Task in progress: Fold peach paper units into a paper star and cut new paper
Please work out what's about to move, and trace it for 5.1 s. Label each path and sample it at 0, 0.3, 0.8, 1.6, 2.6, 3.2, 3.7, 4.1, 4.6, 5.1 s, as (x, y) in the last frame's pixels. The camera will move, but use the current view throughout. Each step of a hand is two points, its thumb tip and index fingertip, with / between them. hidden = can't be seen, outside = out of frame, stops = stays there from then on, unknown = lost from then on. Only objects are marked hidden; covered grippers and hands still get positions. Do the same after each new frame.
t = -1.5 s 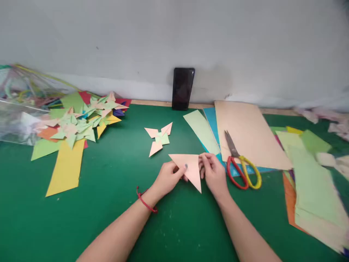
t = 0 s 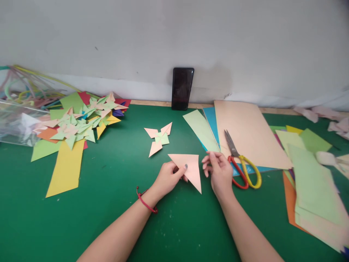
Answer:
left hand: (188, 166)/(186, 177) (188, 165)/(186, 177) (188, 166)/(187, 177) (184, 159)/(187, 178) (184, 160)/(185, 171) (177, 155)/(186, 155) (181, 155)/(181, 162) (181, 158)/(174, 165) (169, 151)/(170, 169) (192, 170)/(186, 185)
right hand: (210, 153)/(208, 154) (210, 153)/(215, 145) (197, 159)/(198, 162) (200, 158)/(198, 160) (202, 157)/(201, 159) (200, 159)/(198, 161) stops

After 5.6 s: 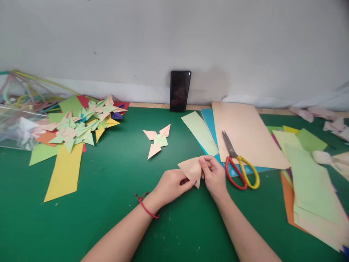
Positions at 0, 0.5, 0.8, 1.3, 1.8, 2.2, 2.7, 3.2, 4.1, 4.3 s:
peach folded paper triangle: (192, 169) (192, 159) (189, 154) (185, 160) (185, 158) (185, 158) (189, 163) (193, 159) (188, 163) (187, 163)
left hand: (193, 180)/(189, 189) (190, 174)/(189, 184) (185, 164)/(186, 168) (185, 163)/(184, 169) (184, 163)/(183, 170) (187, 164)/(188, 163) (187, 169)/(185, 172) (176, 158)/(177, 158) (176, 164)/(188, 155) (174, 164)/(185, 155)
right hand: (200, 159)/(198, 161) (205, 156)/(204, 159) (201, 157)/(201, 159) (198, 161)/(196, 162) (199, 161)/(197, 162) (198, 161)/(197, 163) (197, 162)/(197, 164) (201, 160)/(201, 162) (197, 167)/(196, 159) (196, 168)/(190, 166)

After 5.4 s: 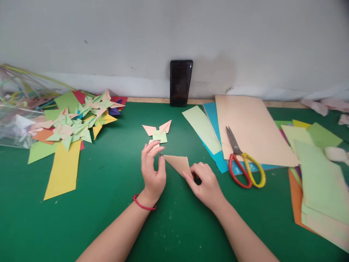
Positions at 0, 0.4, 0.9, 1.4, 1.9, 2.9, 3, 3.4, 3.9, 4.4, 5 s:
peach folded paper triangle: (181, 165) (204, 148) (186, 168) stops
left hand: (161, 156)/(165, 149) (162, 156)/(168, 150) (176, 165)/(189, 159) (181, 166)/(185, 166) (185, 166)/(185, 166) (182, 165)/(183, 159) (182, 165)/(183, 160) (183, 165)/(185, 162) (184, 166)/(185, 161) (182, 167)/(185, 162) (176, 168)/(185, 161)
right hand: (186, 172)/(193, 181) (212, 159)/(212, 160) (196, 167)/(193, 170) (197, 168)/(193, 168) (191, 166)/(192, 169) (190, 165)/(193, 168) (190, 165)/(193, 168) (190, 165)/(193, 167) (188, 168)/(190, 165) (189, 168)/(189, 165) (196, 170)/(189, 165)

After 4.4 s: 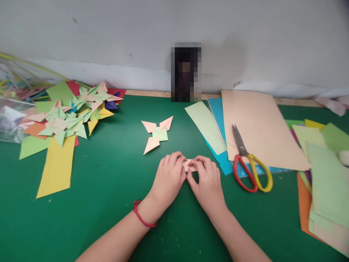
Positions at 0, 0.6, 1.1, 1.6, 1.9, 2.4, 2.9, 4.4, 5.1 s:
left hand: (183, 167)/(186, 162) (176, 169)/(186, 161) (183, 170)/(186, 161) (196, 188)/(188, 165) (196, 188)/(189, 165) (198, 188)/(196, 166) (199, 189)/(199, 168) (188, 174)/(188, 164) (179, 166)/(184, 166)
right hand: (190, 169)/(190, 165) (198, 171)/(190, 165) (191, 169)/(190, 165) (192, 169)/(190, 166) (197, 170)/(191, 166) (209, 169)/(203, 159) (209, 169)/(207, 154) (207, 165)/(204, 152) (203, 167)/(199, 157)

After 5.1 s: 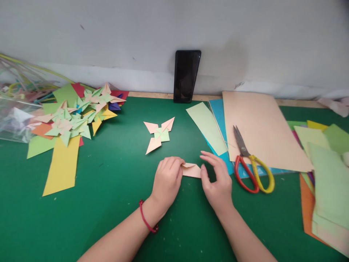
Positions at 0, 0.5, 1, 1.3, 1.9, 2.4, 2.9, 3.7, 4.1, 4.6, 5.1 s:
peach folded paper triangle: (190, 170) (187, 167) (187, 161) (187, 165) (192, 167) (191, 166) (190, 166) (190, 165) (193, 162) (192, 164) (190, 162)
left hand: (181, 167)/(186, 166) (179, 163)/(183, 162) (177, 161)/(177, 150) (179, 163)/(179, 152) (183, 164)/(192, 162) (181, 161)/(184, 161) (181, 161)/(183, 162) (176, 162)/(179, 153) (189, 173)/(197, 170) (189, 171)/(190, 173) (187, 168)/(187, 169)
right hand: (204, 167)/(200, 158) (193, 170)/(192, 159) (199, 167)/(195, 161) (200, 167)/(194, 163) (202, 164)/(196, 160) (201, 165)/(199, 160) (200, 164)/(197, 163) (202, 164)/(201, 156) (205, 162)/(203, 157) (203, 166)/(199, 161) (195, 167)/(197, 168)

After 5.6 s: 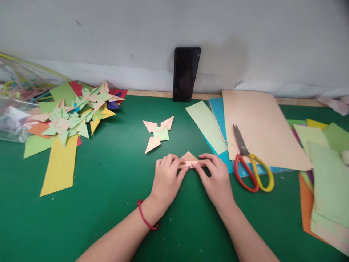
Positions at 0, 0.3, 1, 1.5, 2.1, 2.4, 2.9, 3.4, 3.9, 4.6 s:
left hand: (187, 167)/(185, 165) (186, 166)/(185, 165) (185, 164)/(185, 163) (183, 163)/(184, 163) (183, 163)/(184, 163) (182, 162)/(184, 163) (181, 162)/(183, 162) (175, 161)/(177, 158) (199, 184)/(194, 160) (199, 185)/(196, 160)
right hand: (196, 165)/(196, 165) (197, 163)/(199, 164) (198, 161)/(202, 162) (198, 160)/(203, 164) (197, 160)/(202, 164) (197, 159)/(202, 164) (196, 160)/(202, 163) stops

